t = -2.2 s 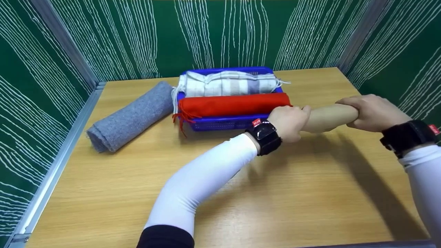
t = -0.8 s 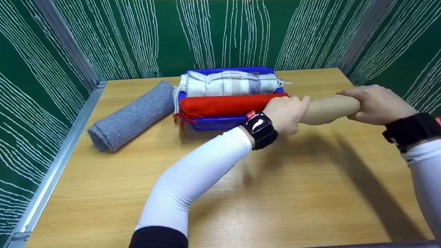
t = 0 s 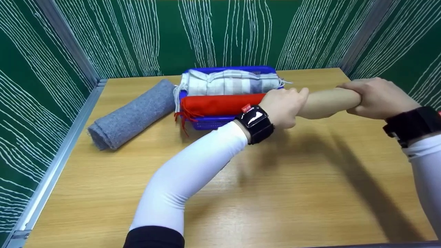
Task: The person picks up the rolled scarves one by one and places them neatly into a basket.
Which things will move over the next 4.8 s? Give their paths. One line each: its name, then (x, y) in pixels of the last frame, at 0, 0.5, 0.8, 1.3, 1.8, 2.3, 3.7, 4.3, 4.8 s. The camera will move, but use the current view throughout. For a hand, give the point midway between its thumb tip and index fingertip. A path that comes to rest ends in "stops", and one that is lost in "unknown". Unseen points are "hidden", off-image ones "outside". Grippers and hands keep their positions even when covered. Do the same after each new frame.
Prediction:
beige rolled scarf: (322, 103) (317, 100) (315, 98) (309, 97) (302, 96) (296, 95) (278, 90) (269, 88) (262, 88)
left hand: (305, 106) (301, 105) (300, 103) (295, 102) (288, 98) (280, 95) (260, 91) (253, 89) (246, 89)
right hand: (350, 100) (346, 97) (343, 94) (338, 93) (334, 94) (326, 92) (308, 85) (301, 84) (293, 83)

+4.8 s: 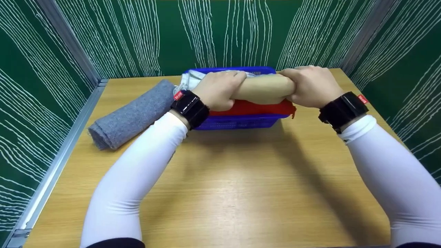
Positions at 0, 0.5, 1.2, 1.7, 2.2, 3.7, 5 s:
beige rolled scarf: (261, 89) (253, 87) (246, 88) (242, 84) (242, 77) (239, 77) (240, 83)
left hand: (245, 90) (237, 88) (230, 89) (226, 86) (226, 79) (229, 80) (229, 85)
right hand: (292, 84) (285, 83) (277, 83) (273, 80) (273, 74) (268, 77) (265, 83)

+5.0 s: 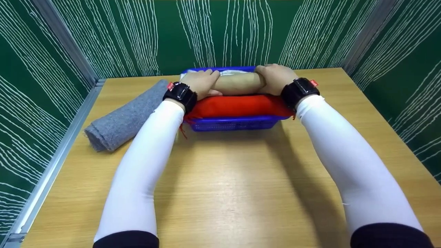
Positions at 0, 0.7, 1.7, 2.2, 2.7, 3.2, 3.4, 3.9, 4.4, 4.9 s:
left hand: (229, 86) (228, 83) (229, 85) (228, 83) (221, 80) (217, 79) (216, 82) (210, 86) (207, 92) (205, 96)
right hand: (265, 83) (262, 81) (260, 84) (261, 81) (259, 78) (254, 77) (253, 76) (248, 83) (242, 89) (238, 95)

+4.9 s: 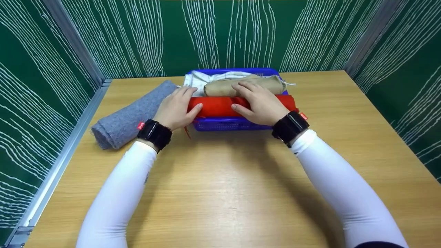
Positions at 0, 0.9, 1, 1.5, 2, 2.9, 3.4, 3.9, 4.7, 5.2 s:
left hand: (208, 95) (199, 99) (198, 99) (191, 101) (186, 101) (172, 107) (167, 109) (160, 111) (148, 114) (143, 118)
right hand: (241, 95) (232, 103) (232, 104) (228, 107) (226, 110) (220, 113) unknown

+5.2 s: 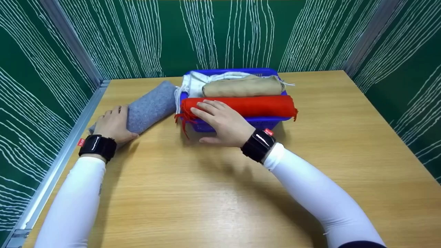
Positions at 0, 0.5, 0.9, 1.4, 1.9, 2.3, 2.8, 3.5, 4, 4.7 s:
grey rolled scarf: (136, 115) (136, 115) (136, 116) (136, 117) (136, 120) (136, 121) (137, 121) (139, 126) (140, 128) (140, 131)
left hand: (142, 119) (140, 121) (137, 123) (135, 127) (133, 128) (132, 128) (133, 127) (130, 130) stops

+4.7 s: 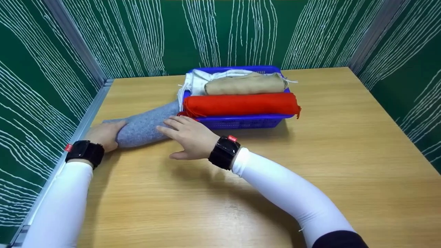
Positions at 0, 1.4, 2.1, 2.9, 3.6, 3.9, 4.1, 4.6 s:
grey rolled scarf: (143, 130) (142, 134) (142, 137) (141, 138) (141, 139) stops
left hand: (132, 130) (131, 136) (130, 138) (129, 139) (130, 138) stops
right hand: (172, 141) (165, 144) (164, 146) (165, 143) (169, 140) (171, 142) (172, 141) (175, 144)

